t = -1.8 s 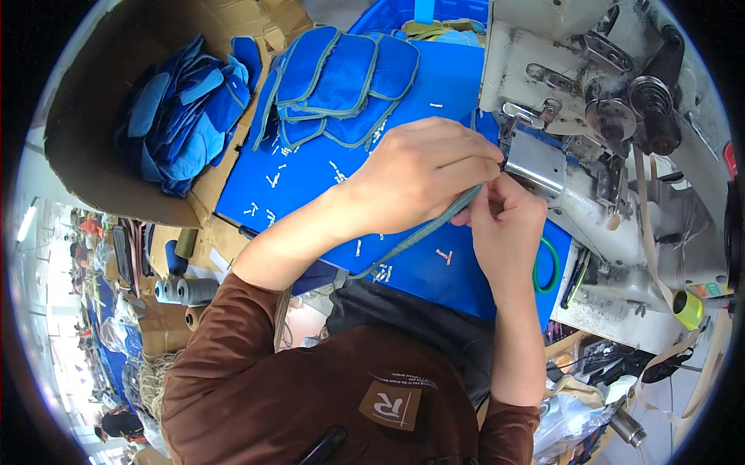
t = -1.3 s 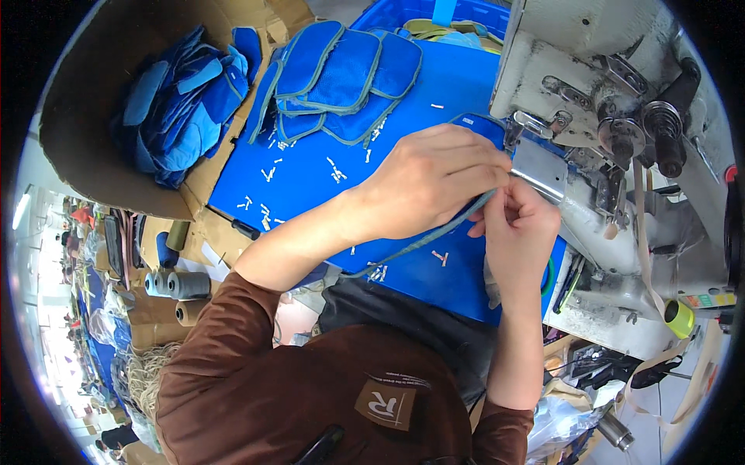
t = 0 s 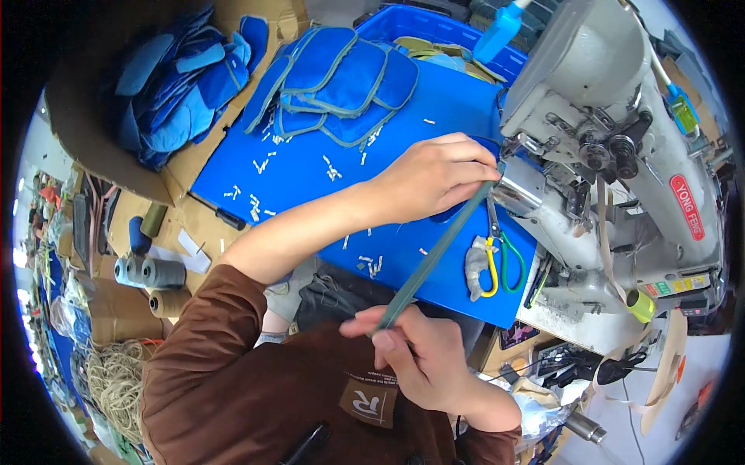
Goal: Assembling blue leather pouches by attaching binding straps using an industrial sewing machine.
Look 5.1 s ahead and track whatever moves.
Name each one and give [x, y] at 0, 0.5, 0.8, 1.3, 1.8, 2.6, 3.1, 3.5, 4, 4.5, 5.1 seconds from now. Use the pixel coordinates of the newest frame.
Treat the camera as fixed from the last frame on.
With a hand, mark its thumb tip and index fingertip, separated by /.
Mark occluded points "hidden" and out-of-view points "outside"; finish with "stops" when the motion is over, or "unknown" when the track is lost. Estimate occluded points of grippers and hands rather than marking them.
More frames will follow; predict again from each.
blue mesh pouch panel with grey edging: [466, 186] [472, 157] [470, 156] [474, 158] [479, 156] [483, 147] [480, 148] [458, 209] [461, 215] [467, 209] [466, 194]
grey-green binding strap: [428, 262] [419, 232] [431, 241] [436, 247] [433, 229] [429, 225] [433, 230] [433, 225] [434, 240] [440, 243] [435, 244]
left hand: [476, 192]/[497, 173] [473, 195]/[488, 182] [470, 207]/[489, 191] [474, 209]/[493, 194] [477, 199]/[490, 181] [472, 182]/[488, 172] [467, 191]/[492, 185] [472, 185]/[491, 177] [474, 193]/[496, 186] [475, 194]/[499, 187] [486, 197]/[484, 177]
right hand: [382, 325]/[378, 315] [468, 197]/[460, 211] [477, 196]/[466, 203] [485, 202]/[477, 205] [481, 191]/[476, 198] [461, 185]/[456, 199] [472, 191]/[465, 197] [482, 187]/[473, 191] [479, 201]/[476, 220] [483, 194]/[477, 211] [482, 213]/[485, 197]

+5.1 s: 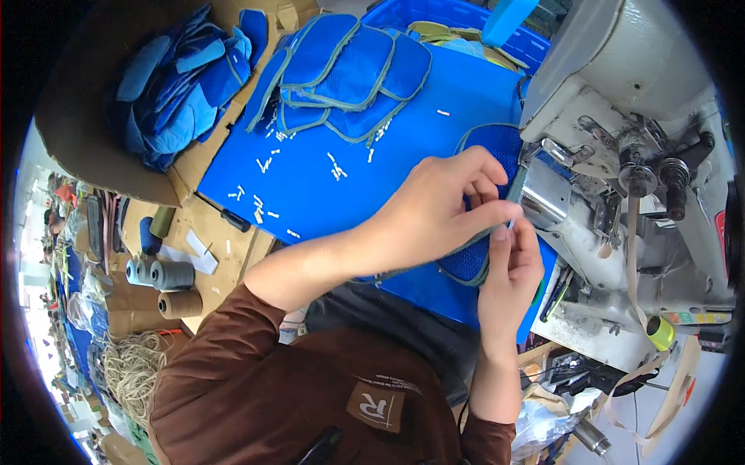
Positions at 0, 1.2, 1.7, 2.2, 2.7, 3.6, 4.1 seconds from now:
grey-green binding strap: [442, 258] [511, 204] [510, 207] [521, 184] [520, 187] [518, 188] [381, 273]
scissors with green and yellow handles: hidden [556, 290] [551, 280] [524, 313] [504, 317] [505, 292] [509, 285]
left hand: [502, 207]/[502, 184] [505, 213]/[506, 231] [503, 219]/[500, 241] [517, 196]/[507, 211] [516, 195]/[510, 207] [517, 202]/[511, 212] [518, 212]/[511, 222]
right hand: [498, 223]/[502, 205] [559, 323]/[564, 305] [532, 315]/[562, 287] [533, 343]/[500, 312] [531, 334]/[473, 333] [549, 301]/[476, 313] [546, 296]/[479, 306]

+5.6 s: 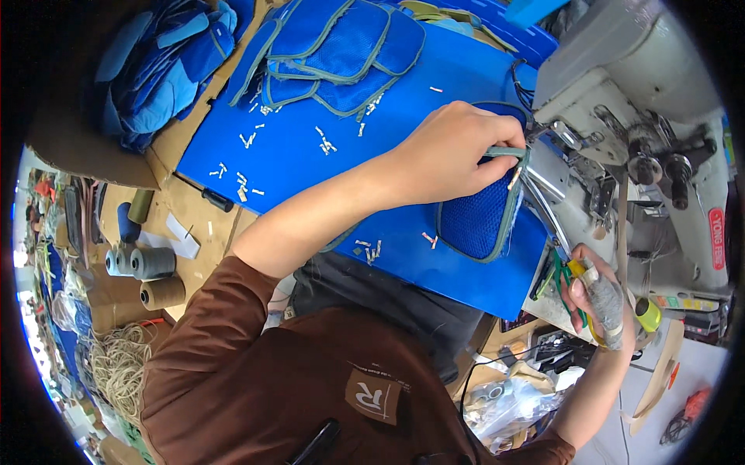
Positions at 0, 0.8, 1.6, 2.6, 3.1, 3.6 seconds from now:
grey-green binding strap: [495, 152] [505, 153] [501, 154] [361, 238] [376, 206] [501, 157]
scissors with green and yellow handles: [570, 262] [583, 239] [507, 264] stops
left hand: [511, 163]/[515, 150] [514, 191]/[521, 154] [517, 170]/[510, 142] [507, 182]/[504, 179] [508, 177]/[522, 168] [522, 175]/[508, 162]
right hand: [565, 282]/[568, 270] [567, 274]/[602, 249] [516, 277]/[533, 262] [513, 206]/[523, 204] [514, 207]/[519, 195] [516, 197]/[515, 188]

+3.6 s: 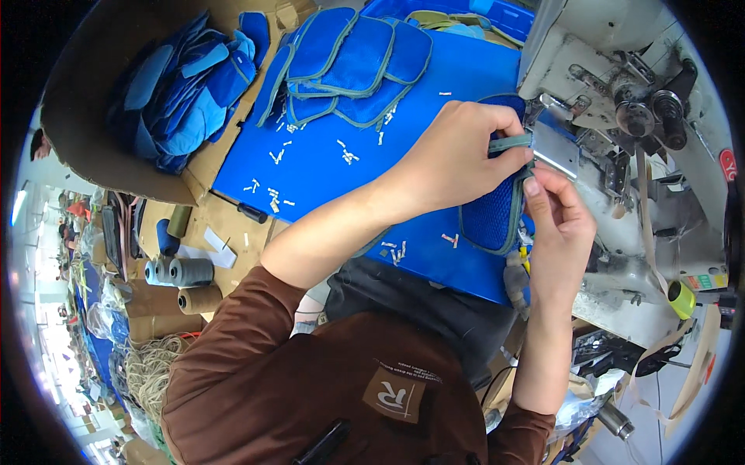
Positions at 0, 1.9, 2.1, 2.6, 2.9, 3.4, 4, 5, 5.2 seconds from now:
grey-green binding strap: [506, 144] [503, 152] [503, 151] [390, 225] [399, 218] [399, 217] [404, 213] [400, 204] [400, 205]
left hand: [529, 159]/[514, 148] [518, 161]/[502, 165] [515, 161]/[502, 150] [506, 139]/[500, 147] [517, 151]/[497, 169] [514, 156]/[496, 176] [519, 161]/[500, 174] [517, 161]/[484, 174] [515, 162]/[492, 175]
right hand: [527, 182]/[526, 175] [527, 163]/[515, 170] [526, 163]/[513, 172] [520, 164]/[510, 167] [522, 162]/[512, 166] [524, 164]/[511, 165] [523, 162]/[512, 165] [518, 170]/[512, 176] [518, 169]/[513, 174]

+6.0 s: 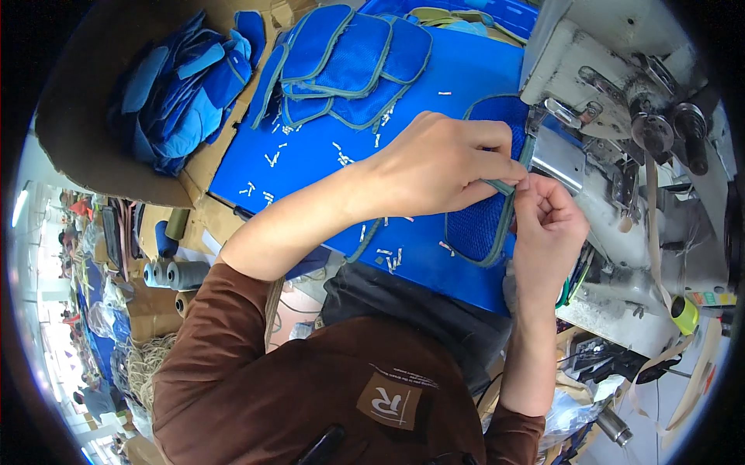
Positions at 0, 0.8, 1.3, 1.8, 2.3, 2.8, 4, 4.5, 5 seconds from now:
blue mesh pouch panel with grey edging: [487, 186] [490, 174] [499, 155] [514, 140] [517, 134] [492, 161] [305, 43] stops
grey-green binding strap: [370, 235] [366, 235] [359, 247] [487, 158] [473, 179] [458, 200] hidden [424, 222] [421, 238]
scissors with green and yellow handles: [518, 279] [518, 279] [518, 279] [526, 260] [526, 267] [521, 272] [523, 236] [524, 229] [524, 229]
left hand: [484, 187]/[518, 175] [493, 177]/[529, 158] [488, 178]/[515, 159] [505, 156]/[511, 137] [526, 199]/[522, 134] [439, 185]/[472, 145] [348, 62]/[344, 59] [400, 140]/[424, 149] [412, 198]/[411, 206]
right hand: [519, 181]/[515, 183] [517, 190]/[510, 187] [518, 176]/[511, 173] [530, 280]/[548, 258] [524, 294]/[543, 272] [493, 290]/[538, 272] [514, 254]/[526, 227] [433, 247]/[418, 248] [434, 268]/[422, 270]

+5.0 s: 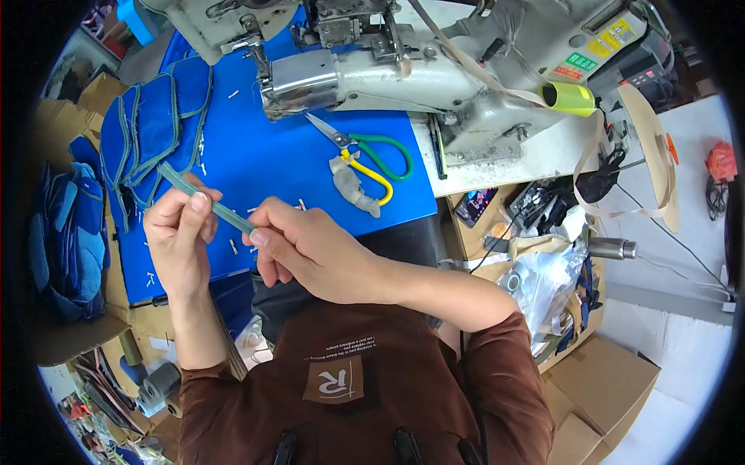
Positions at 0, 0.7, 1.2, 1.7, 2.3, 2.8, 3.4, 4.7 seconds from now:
grey-green binding strap: [233, 217] [333, 257] [284, 290] [219, 299] [263, 290] [283, 291] [315, 215] [264, 190]
blue mesh pouch panel with white logo: hidden hidden hidden hidden [90, 217] [64, 229] [254, 166] [221, 231]
left hand: [202, 195]/[216, 200] [234, 278]/[229, 290] [164, 330]/[163, 344] [175, 318]/[176, 328] [108, 256]/[108, 251] [39, 249]/[37, 230] [277, 180]/[272, 141] [205, 174]/[200, 159]
right hand: [255, 232]/[257, 241] [438, 194]/[401, 202] [329, 237]/[317, 237] [316, 194]/[309, 193] [288, 217]/[294, 214] [285, 224]/[289, 222] [322, 236]/[319, 232] [278, 206]/[287, 201]

